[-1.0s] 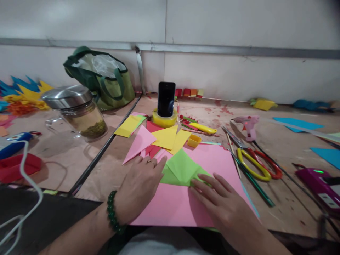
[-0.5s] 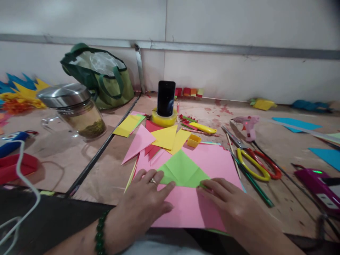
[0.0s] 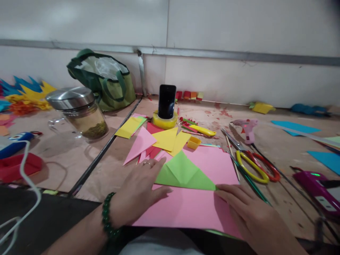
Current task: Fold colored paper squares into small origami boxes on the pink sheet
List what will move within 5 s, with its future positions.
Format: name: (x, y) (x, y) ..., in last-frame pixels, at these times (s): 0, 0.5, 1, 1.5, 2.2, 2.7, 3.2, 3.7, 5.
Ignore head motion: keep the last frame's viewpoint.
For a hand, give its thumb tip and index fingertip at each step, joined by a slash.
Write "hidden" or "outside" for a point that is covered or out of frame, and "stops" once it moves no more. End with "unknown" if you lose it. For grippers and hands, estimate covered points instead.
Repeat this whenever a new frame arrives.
green origami paper square: (183, 174) (183, 175) (181, 186) (184, 187) (190, 181) (188, 180) (192, 171) (184, 183) (177, 175)
left hand: (166, 187)/(164, 162) (165, 193)/(179, 188) (156, 198)/(172, 192) (163, 192)/(171, 195) (162, 177)/(166, 167) (161, 190)/(163, 191) (180, 182)/(191, 181) (161, 193)/(177, 184) (159, 210)/(165, 199)
right hand: (231, 200)/(215, 195) (219, 198)/(225, 177) (227, 206)/(205, 207) (223, 208)/(202, 198) (219, 195)/(213, 175) (236, 211)/(216, 205) (240, 210)/(247, 191) (198, 233)/(185, 195) (187, 188)/(190, 195)

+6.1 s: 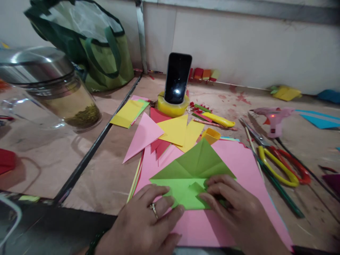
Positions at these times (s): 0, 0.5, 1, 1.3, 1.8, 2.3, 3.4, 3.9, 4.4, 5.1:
left hand: (177, 226)/(183, 209) (177, 222)/(183, 212) outside/(194, 210) (203, 253)/(190, 215) (195, 247)/(192, 215) (187, 246)/(184, 215) outside/(194, 204) (177, 246)/(184, 228) (184, 252)/(190, 227) (182, 244)/(186, 223)
right hand: (207, 191)/(208, 199) (207, 190)/(208, 198) (207, 191)/(209, 200) (209, 199)/(200, 197) (244, 227)/(222, 216) (205, 212)/(187, 201) (215, 239)/(207, 239) (207, 218)/(208, 223) (198, 193)/(206, 202) (198, 193)/(206, 201)

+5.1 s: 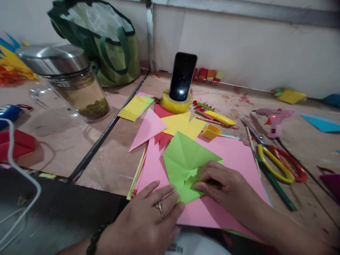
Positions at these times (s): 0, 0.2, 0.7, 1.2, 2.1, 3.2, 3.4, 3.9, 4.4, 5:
green origami paper square: (188, 166) (188, 167) (188, 167) (188, 166) (188, 165) (191, 170) (195, 169) (196, 168) (195, 167) (189, 163)
left hand: (180, 222)/(184, 206) (181, 223)/(183, 206) (170, 225)/(183, 210) (167, 226)/(183, 212) (173, 224)/(186, 207) (177, 224)/(187, 217) (181, 211)/(184, 214) (167, 185)/(178, 179) (181, 221)/(187, 198) (176, 214)/(190, 196)
right hand: (197, 183)/(204, 189) (197, 182)/(204, 189) (198, 183)/(204, 189) (198, 182)/(203, 189) (198, 182)/(203, 186) (233, 179)/(227, 160) (240, 171)/(226, 153) (214, 205)/(209, 208) (209, 196)/(205, 197) (198, 170)/(203, 175)

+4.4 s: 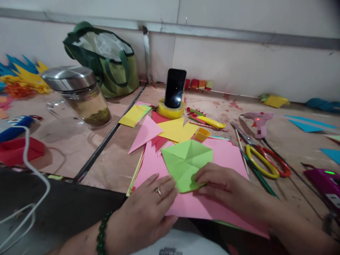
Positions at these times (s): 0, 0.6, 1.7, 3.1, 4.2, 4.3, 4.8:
green origami paper square: (186, 164) (182, 162) (183, 161) (186, 161) (189, 180) (187, 182) (185, 182)
left hand: (174, 212)/(180, 192) (170, 207)/(183, 190) (170, 207)/(179, 191) (183, 227)/(186, 193) unknown
right hand: (199, 189)/(196, 191) (191, 168)/(195, 172) (190, 167)/(195, 172) (214, 171)/(211, 157) (212, 181)/(198, 181) (208, 184)/(194, 183) (207, 208)/(189, 197)

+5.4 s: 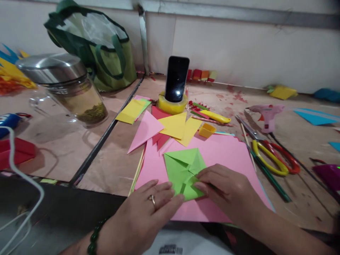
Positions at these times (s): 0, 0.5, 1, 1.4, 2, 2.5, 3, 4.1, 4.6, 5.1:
left hand: (160, 205)/(182, 201) (166, 208)/(181, 202) (166, 209)/(181, 204) (164, 208)/(180, 202) (164, 207)/(180, 203) (165, 215)/(179, 208) (169, 216)/(180, 214) (181, 195)/(200, 188) (183, 199)/(200, 193) (184, 195)/(198, 193)
right hand: (199, 181)/(197, 186) (198, 181)/(197, 184) (197, 179)/(197, 182) (197, 180)/(197, 183) (196, 179)/(198, 183) (195, 179)/(198, 183) (196, 177)/(199, 183) (230, 212)/(215, 199) (228, 211)/(213, 192) (225, 205)/(211, 192)

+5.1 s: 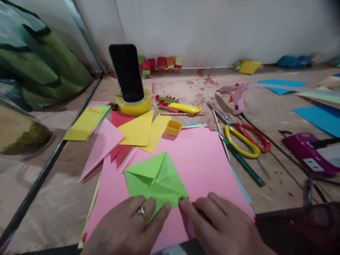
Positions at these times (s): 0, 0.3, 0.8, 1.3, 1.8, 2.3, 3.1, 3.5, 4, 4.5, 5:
left hand: (150, 216)/(168, 206) (152, 219)/(168, 201) (156, 218)/(165, 192) (139, 217)/(165, 198) (140, 215)/(163, 197) (151, 210)/(175, 190) (156, 210)/(181, 194) stops
right hand: (196, 214)/(182, 201) (198, 215)/(181, 198) (188, 187)/(186, 198) (187, 196)/(191, 184) (187, 195)/(191, 178) (189, 199)/(195, 176) (191, 214)/(197, 184) (189, 197)/(197, 185) (190, 210)/(197, 185) (187, 194)/(195, 183) (188, 194)/(195, 182)

